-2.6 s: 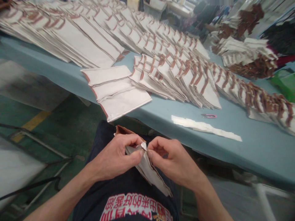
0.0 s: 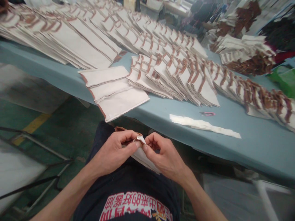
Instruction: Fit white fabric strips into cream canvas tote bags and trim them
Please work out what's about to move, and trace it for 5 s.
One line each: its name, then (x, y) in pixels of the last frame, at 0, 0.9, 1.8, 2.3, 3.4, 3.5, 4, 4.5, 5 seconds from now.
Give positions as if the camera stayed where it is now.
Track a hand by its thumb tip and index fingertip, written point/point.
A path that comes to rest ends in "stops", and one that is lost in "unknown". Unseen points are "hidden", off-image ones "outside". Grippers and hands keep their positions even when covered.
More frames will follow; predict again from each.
cream canvas tote bag with brown lining: (141, 157) (141, 162) (135, 157) (136, 153) (131, 145) (132, 145) (134, 148) (138, 153) (144, 154)
left hand: (141, 143)/(143, 146) (141, 149)/(139, 154) (138, 141)/(134, 152) (137, 140)/(131, 156) (142, 144)/(138, 155) (143, 144)/(139, 154) (140, 144)/(140, 152) (140, 141)/(138, 150) (140, 139)/(143, 150)
right hand: (142, 145)/(145, 149) (141, 150)/(146, 156) (145, 146)/(142, 149) (143, 145)/(142, 149) (149, 141)/(148, 148) (149, 140)/(148, 147) (150, 143)/(148, 147) (146, 146)/(141, 144) (150, 143)/(149, 148)

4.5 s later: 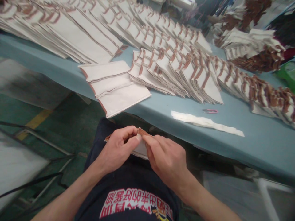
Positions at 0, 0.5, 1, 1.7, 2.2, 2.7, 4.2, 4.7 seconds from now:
cream canvas tote bag with brown lining: (140, 149) (145, 150) (141, 146) (133, 153) (130, 164) (132, 164) (130, 157) (134, 155)
left hand: (142, 137)/(140, 145) (141, 135)/(144, 146) (139, 128)/(139, 141) (130, 144)/(132, 151) (123, 149)/(129, 156) (126, 149)/(124, 160) (127, 145)/(130, 150) (129, 130)/(132, 135)
right hand: (147, 142)/(142, 140) (151, 139)/(150, 144) (148, 141)/(150, 146) (138, 150)/(138, 150) (130, 145)/(129, 149) (138, 140)/(135, 147) (137, 147)/(140, 151) (138, 133)/(146, 138)

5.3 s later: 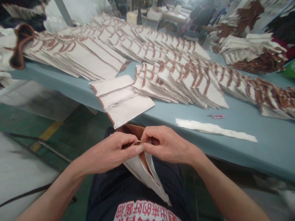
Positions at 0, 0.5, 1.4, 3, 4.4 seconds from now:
cream canvas tote bag with brown lining: (143, 165) (137, 151) (145, 147) hidden (170, 158)
left hand: (144, 146)/(134, 156) (131, 151)/(133, 161) (165, 156)/(165, 169) unknown
right hand: (141, 145)/(146, 149) (140, 157)/(142, 149) (162, 167)/(165, 172) (182, 123)/(182, 122) (189, 114)/(189, 119)

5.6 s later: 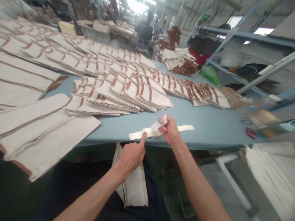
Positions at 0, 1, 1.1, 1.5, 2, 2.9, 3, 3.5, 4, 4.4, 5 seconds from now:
cream canvas tote bag with brown lining: (133, 184) (133, 184) (133, 184) (133, 184) (115, 197) (98, 215) (102, 215) (101, 212) (99, 210) outside outside
white fabric strip: (158, 126) (206, 110) (204, 110) (151, 123) (70, 174) (67, 186) (68, 189) (83, 200) (77, 196) (89, 200) (91, 199)
left hand: (141, 147)/(143, 133) (141, 146)/(143, 132) (141, 146)/(143, 131) (133, 147)/(134, 140) (88, 173)/(114, 157) (80, 178)/(97, 169) (87, 183)/(103, 171) (96, 209)/(105, 209) (94, 205)/(94, 207) (16, 219)/outside outside
right hand: (164, 113)/(162, 121) (217, 97)/(210, 99) (218, 94)/(210, 99) (172, 93)/(169, 110) (96, 140)/(102, 157) (124, 164)/(129, 174) (124, 163)/(127, 169) (70, 209)/(70, 211) (73, 191)/(78, 197) (84, 196)/(94, 201) (88, 194)/(96, 201)

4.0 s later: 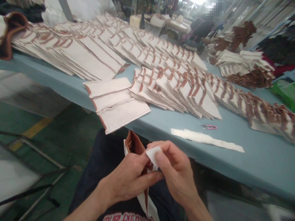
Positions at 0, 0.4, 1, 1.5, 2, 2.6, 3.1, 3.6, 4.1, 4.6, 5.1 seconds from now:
cream canvas tote bag with brown lining: (141, 175) (126, 180) (124, 176) (135, 170) (138, 176) (135, 172) (133, 169) (134, 163) (133, 166) (135, 165) (131, 161)
white fabric strip: (154, 156) (138, 163) (137, 164) (140, 164) (143, 166) (144, 162) (146, 163) (146, 162) (145, 160) stops
left hand: (157, 169)/(153, 170) (112, 150)/(114, 169) (115, 163)/(113, 174) (136, 149)/(136, 165) (140, 153)/(130, 171) (138, 152)/(125, 169) (135, 152)/(127, 171) (136, 163)/(140, 166) (131, 157)/(136, 166) (136, 161)/(138, 163) (133, 163)/(138, 166)
right hand: (155, 151)/(152, 157) (138, 159)/(139, 166) (137, 159)/(138, 167) (140, 162)/(144, 173) (145, 163)/(148, 173) (144, 160)/(145, 169) (143, 160)/(145, 167) (143, 159)/(144, 166) (141, 157)/(144, 164) (141, 156)/(144, 164) (138, 158)/(143, 166)

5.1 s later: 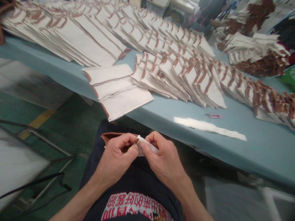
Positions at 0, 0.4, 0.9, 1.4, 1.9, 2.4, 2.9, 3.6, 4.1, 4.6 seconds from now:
cream canvas tote bag with brown lining: (134, 147) (131, 149) (134, 155) (134, 157) (132, 168) (131, 162) (133, 162) (133, 163) (134, 166) (141, 168)
white fabric strip: (147, 144) (147, 146) (147, 163) (150, 166) (147, 184) (142, 177) (143, 181) (145, 186) (147, 195) (151, 202)
left hand: (136, 146)/(142, 149) (135, 149)/(142, 151) (132, 153)/(140, 161) (134, 153)/(143, 160) (133, 158)/(141, 164) (128, 152)/(135, 157) (129, 153)/(141, 158) (130, 160)/(142, 155) (141, 164)/(130, 171) (153, 177)/(128, 171)
right hand: (141, 141)/(146, 149) (139, 144)/(147, 151) (138, 152)/(145, 157) (149, 139)/(152, 150) (138, 158)/(140, 151) (137, 150)/(149, 155) (142, 158)/(149, 159) (144, 159)/(150, 168) (148, 162)/(149, 173) (149, 170)/(154, 178)

